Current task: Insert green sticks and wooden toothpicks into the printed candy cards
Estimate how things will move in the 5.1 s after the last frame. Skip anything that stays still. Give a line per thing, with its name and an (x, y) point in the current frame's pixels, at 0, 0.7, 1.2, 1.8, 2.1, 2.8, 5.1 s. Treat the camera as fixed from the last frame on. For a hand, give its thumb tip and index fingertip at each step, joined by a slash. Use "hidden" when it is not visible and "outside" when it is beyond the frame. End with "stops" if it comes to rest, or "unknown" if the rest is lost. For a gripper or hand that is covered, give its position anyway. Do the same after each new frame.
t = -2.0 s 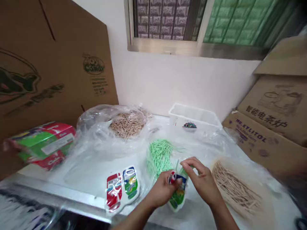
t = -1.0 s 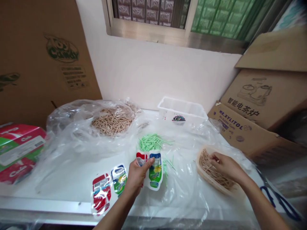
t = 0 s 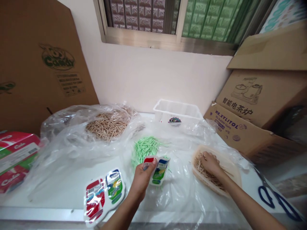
red and green printed candy card: (156, 171) (165, 162) (169, 164) (169, 164) (171, 159) hidden (158, 166)
bunch of wooden toothpicks: hidden (214, 160) (218, 159) (201, 157) (197, 156) (184, 151) hidden
left hand: (157, 160)/(160, 165) (165, 154)/(167, 158) (169, 155)/(171, 157) (168, 155)/(170, 158) (171, 151)/(172, 153) unknown
right hand: (201, 157)/(202, 158) (214, 145)/(214, 150) (213, 155)/(214, 161) (201, 152)/(204, 157) unknown

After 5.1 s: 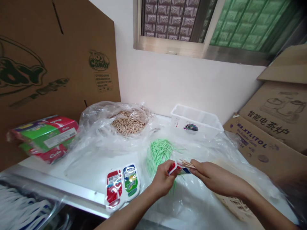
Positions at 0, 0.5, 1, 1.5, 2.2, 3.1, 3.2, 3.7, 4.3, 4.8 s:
red and green printed candy card: (177, 169) (176, 172) (175, 173) (172, 171) (185, 176) (181, 197) (183, 196) (184, 198) (184, 202) (185, 203)
bunch of wooden toothpicks: hidden (187, 171) (188, 171) (183, 170) hidden (176, 163) (178, 165) (176, 164) (179, 166) (180, 168)
left hand: (180, 170)/(181, 173) (180, 173)/(184, 172) (180, 178)/(182, 174) (179, 176)/(179, 174) (183, 184)/(187, 177) (180, 171)/(177, 177) (182, 172)/(179, 178) (182, 172)/(177, 179) (181, 174)/(180, 181) (182, 175)/(182, 182)

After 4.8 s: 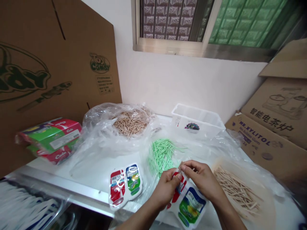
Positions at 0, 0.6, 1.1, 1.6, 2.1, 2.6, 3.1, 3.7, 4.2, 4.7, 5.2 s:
red and green printed candy card: (187, 201) (189, 202) (188, 199) (181, 176) (170, 169) (151, 163) (105, 166) stops
red and green printed candy card: (125, 183) (125, 183) (125, 183) (125, 183) (125, 183) (125, 183) (125, 183) (129, 185) (127, 176) (142, 187) (152, 179)
red and green printed candy card: hidden hidden hidden hidden hidden hidden hidden hidden (134, 177) (133, 180) (153, 180)
left hand: (183, 173)/(183, 180) (184, 174)/(187, 180) (184, 175)/(185, 184) (176, 172)/(180, 168) (168, 179)/(161, 150) (144, 164)/(146, 163) (103, 160)/(101, 157) (128, 171)/(125, 173) (124, 177)/(133, 171) (128, 165)/(130, 162) (151, 165)/(152, 159)
right hand: (183, 166)/(180, 169) (185, 168)/(181, 167) (187, 168)/(183, 167) (211, 159)/(208, 155) (189, 165)/(186, 166) (169, 156)/(168, 152) (126, 195)/(132, 181) (133, 192)/(138, 181) (144, 175)/(147, 166) (149, 176)/(150, 184) (165, 173)/(160, 171)

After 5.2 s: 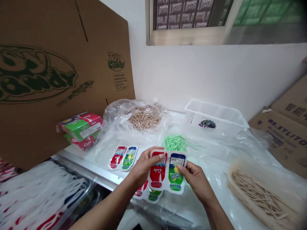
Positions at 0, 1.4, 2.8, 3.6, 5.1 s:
red and green printed candy card: (167, 171) (192, 205) (183, 206) (185, 207) (186, 152)
red and green printed candy card: (166, 172) (148, 155) stops
bunch of green sticks: hidden hidden (191, 168) (186, 170) (199, 173)
left hand: (166, 157)/(166, 152) (205, 222)/(198, 217) (192, 204)/(190, 205) (191, 207)/(191, 209) (188, 151)/(188, 155)
right hand: (180, 167)/(173, 164) (221, 178)/(218, 171) (203, 170)/(195, 162) (188, 173)/(191, 173) (199, 168)/(201, 160)

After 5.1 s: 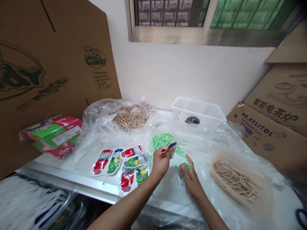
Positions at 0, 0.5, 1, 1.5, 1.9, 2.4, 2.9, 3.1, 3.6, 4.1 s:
red and green printed candy card: (168, 150) (171, 153) (167, 160) (171, 169) (181, 179) (173, 183) (173, 181) (174, 181) (175, 182) (174, 185)
bunch of green sticks: (184, 168) (183, 163) (185, 159) (181, 166) (180, 165) (178, 162) (177, 161) (177, 162) (177, 163) (177, 164)
left hand: (172, 148)/(173, 152) (172, 151)/(173, 156) (172, 161)/(170, 163) (167, 169)/(174, 166) (174, 182)/(179, 177) (181, 169)/(180, 172) (179, 168)/(178, 173) (179, 168)/(179, 173) (180, 170)/(180, 174) (180, 172)/(180, 176)
right hand: (184, 163)/(186, 155) (182, 159)/(181, 152) (184, 161)/(180, 161) (182, 173)/(177, 159) (191, 176)/(173, 153) (183, 154)/(179, 153) (184, 165)/(183, 168) (182, 163)/(181, 164) (183, 165)/(185, 162) (181, 166)/(180, 167)

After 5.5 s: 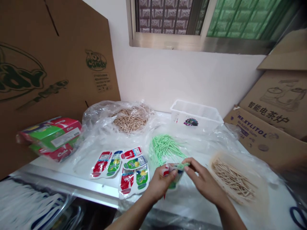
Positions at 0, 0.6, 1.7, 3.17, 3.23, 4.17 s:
red and green printed candy card: (172, 175) (165, 168) (174, 164) (183, 155) (183, 158) (181, 163)
bunch of wooden toothpicks: hidden hidden (230, 164) (209, 163) (207, 163) (233, 165)
left hand: (178, 172)/(179, 169) (168, 160)/(168, 165) (176, 155)/(176, 161) (185, 151)/(186, 159) (185, 154)/(185, 162) (184, 160)/(184, 163)
right hand: (187, 166)/(185, 165) (238, 181)/(229, 171) (232, 160)/(230, 165) unknown

